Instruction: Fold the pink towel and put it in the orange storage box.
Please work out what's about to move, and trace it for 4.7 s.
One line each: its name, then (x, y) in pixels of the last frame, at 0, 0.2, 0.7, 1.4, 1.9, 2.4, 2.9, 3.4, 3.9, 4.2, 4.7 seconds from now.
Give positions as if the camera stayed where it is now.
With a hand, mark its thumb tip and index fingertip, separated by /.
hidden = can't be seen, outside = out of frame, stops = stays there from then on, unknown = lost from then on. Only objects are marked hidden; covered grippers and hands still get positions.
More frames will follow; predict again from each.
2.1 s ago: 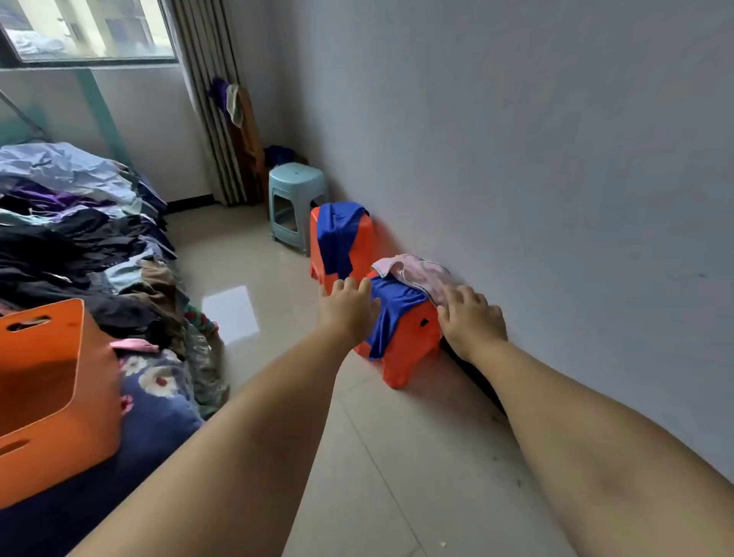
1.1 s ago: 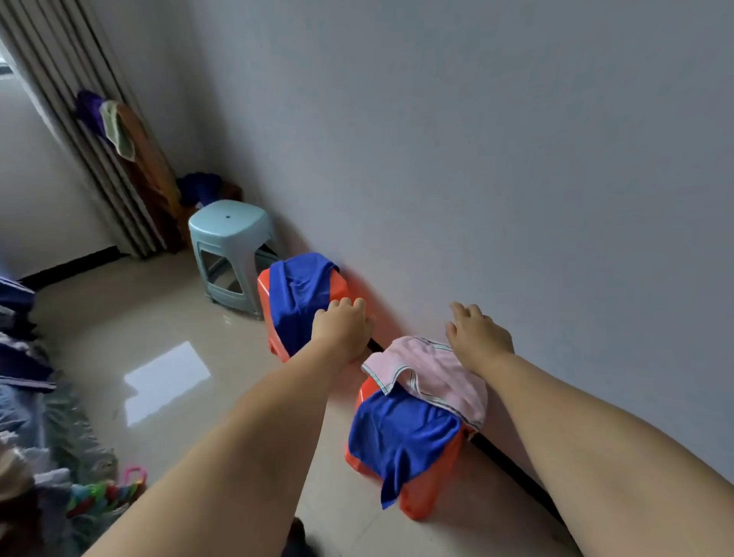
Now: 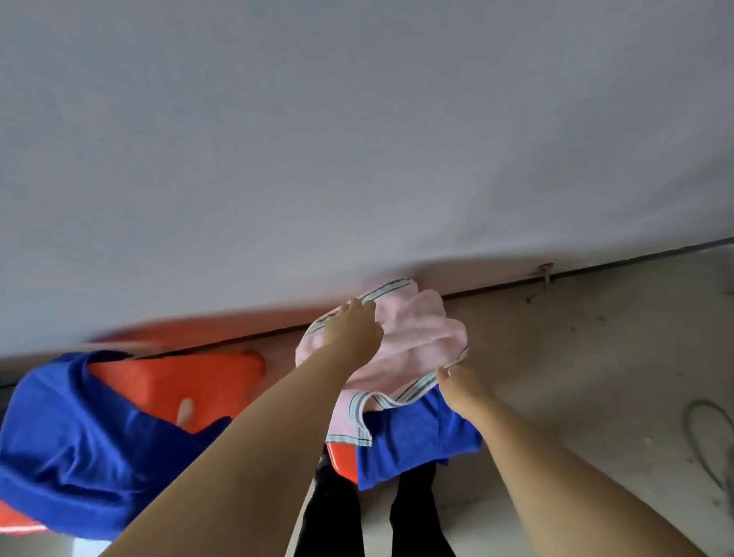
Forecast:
pink towel with striped edges: (396, 348) (396, 348) (379, 351) (340, 268) (279, 267) (285, 250) (315, 272) (336, 288) (324, 270) (368, 407) (377, 387)
left hand: (374, 320)/(369, 305) (378, 314)/(371, 287) (356, 287)/(359, 296) (30, 17)/(82, 56) outside outside outside (103, 197)/(103, 230) (110, 230)/(108, 234) (235, 409)/(249, 411) (279, 364)/(286, 374)
right hand: (439, 365)/(443, 380) (424, 368)/(419, 385) (443, 357)/(435, 350) (552, 205)/(515, 196) outside outside outside (633, 143)/(628, 158) (612, 176)/(648, 187) (523, 423)/(533, 431) (477, 344)/(476, 349)

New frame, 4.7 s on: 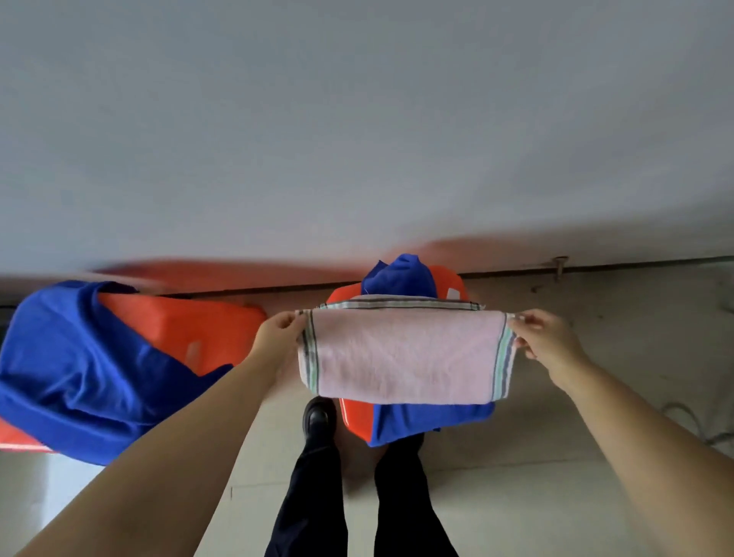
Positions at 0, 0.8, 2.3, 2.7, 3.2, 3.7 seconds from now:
pink towel with striped edges: (406, 353) (408, 341) (386, 331) (375, 343) (395, 339) (603, 453)
left hand: (307, 319)/(313, 329) (330, 322)/(334, 339) (333, 315)/(353, 326) (351, 320)/(351, 328) (369, 316)/(369, 319) (606, 416)/(604, 420)
right hand: (510, 323)/(509, 328) (486, 335)/(482, 341) (348, 327)/(346, 316) (411, 319)/(420, 311) (417, 324)/(410, 328) (694, 544)/(652, 469)

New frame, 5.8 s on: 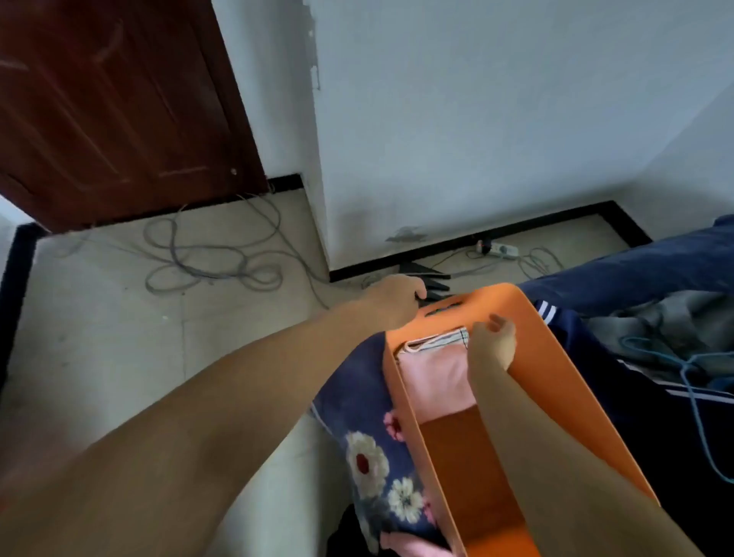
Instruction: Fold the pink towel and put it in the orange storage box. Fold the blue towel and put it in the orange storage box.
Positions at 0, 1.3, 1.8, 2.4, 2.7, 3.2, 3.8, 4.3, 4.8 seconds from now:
left hand: (408, 299)/(419, 297) outside outside outside unknown
right hand: (468, 319)/(472, 307) outside outside outside outside outside unknown

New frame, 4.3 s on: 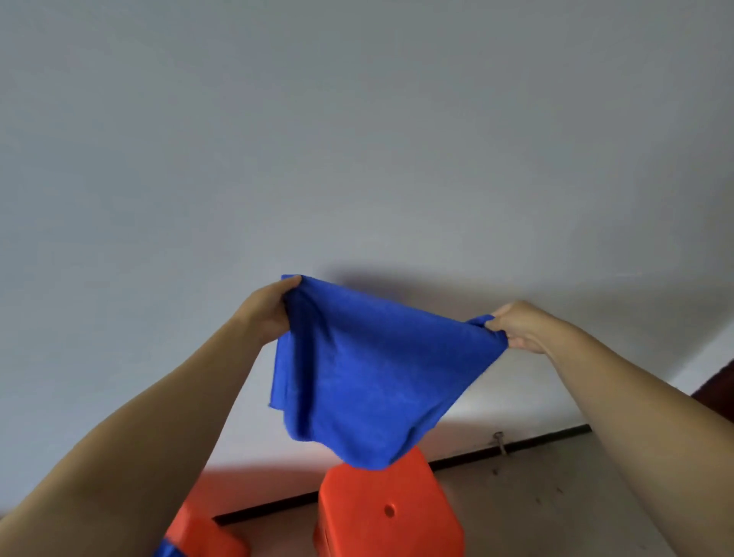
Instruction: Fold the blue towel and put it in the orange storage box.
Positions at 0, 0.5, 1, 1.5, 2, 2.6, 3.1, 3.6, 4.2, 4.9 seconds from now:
blue towel: (376, 368) (376, 356) (381, 368) (389, 385) (394, 394) (396, 368) (393, 420) (388, 521) (391, 520) (402, 493)
left hand: (304, 281)/(312, 284) (282, 287)/(284, 290) (280, 302)/(277, 308) (294, 332)/(308, 326) (288, 362)/(308, 370) (302, 337)/(303, 346) (298, 436)/(300, 440) (304, 528)/(297, 539) (327, 492)/(319, 508) (337, 491)/(336, 502)
right hand: (491, 330)/(481, 327) (472, 300)/(470, 282) (489, 316)/(477, 307) (502, 323)/(496, 318) (504, 369)/(486, 366) (496, 321)/(497, 327) (491, 421)/(490, 421) (483, 535)/(482, 533) (452, 500)/(457, 522) (465, 493)/(466, 498)

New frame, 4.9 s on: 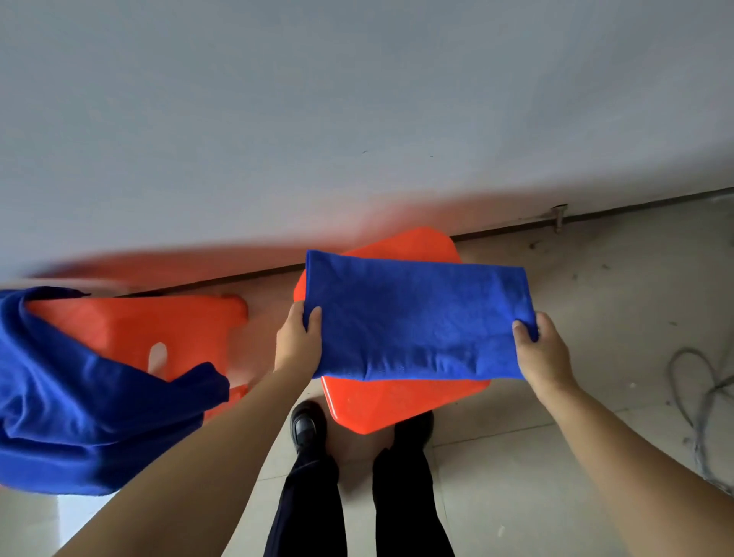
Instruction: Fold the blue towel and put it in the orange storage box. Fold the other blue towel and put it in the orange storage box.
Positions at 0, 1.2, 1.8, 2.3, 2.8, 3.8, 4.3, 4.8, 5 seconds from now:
blue towel: (417, 319) (349, 324) (514, 361) hidden hidden hidden outside hidden hidden
left hand: (315, 309)/(314, 321) (327, 306)/(328, 318) (418, 260)/(417, 263) unknown
right hand: (518, 322)/(517, 328) (384, 310)/(392, 313) (512, 319)/(507, 295) outside unknown

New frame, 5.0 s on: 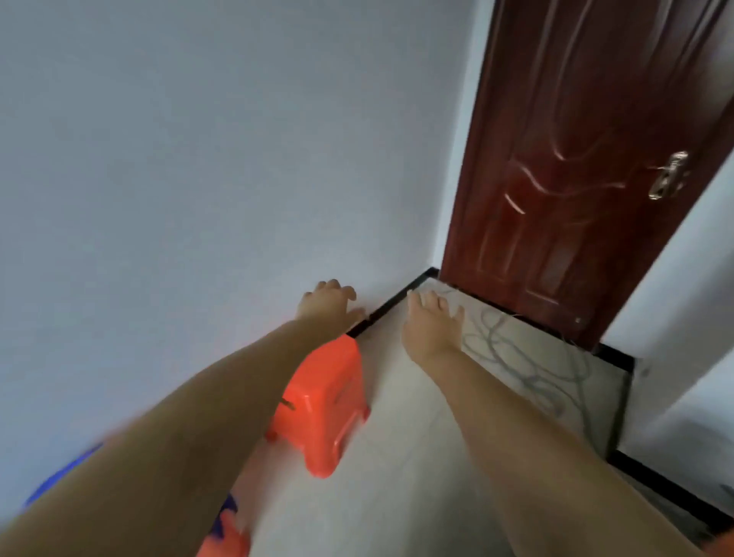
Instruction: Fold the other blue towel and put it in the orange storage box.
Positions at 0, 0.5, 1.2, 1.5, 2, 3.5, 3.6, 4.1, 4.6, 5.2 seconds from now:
blue towel: (63, 474) (63, 474) (63, 474) (77, 506) (87, 517) outside outside outside outside outside
left hand: (358, 307)/(354, 294) outside (5, 532)/(13, 541) (55, 543)/outside (67, 545)/outside outside outside outside outside outside
right hand: (412, 322)/(413, 295) (55, 418)/(52, 394) (104, 437)/(109, 430) (124, 450)/(129, 447) (125, 477)/(132, 476) outside outside (11, 289)/(7, 289) (3, 276)/(7, 279) (38, 319)/(41, 318)

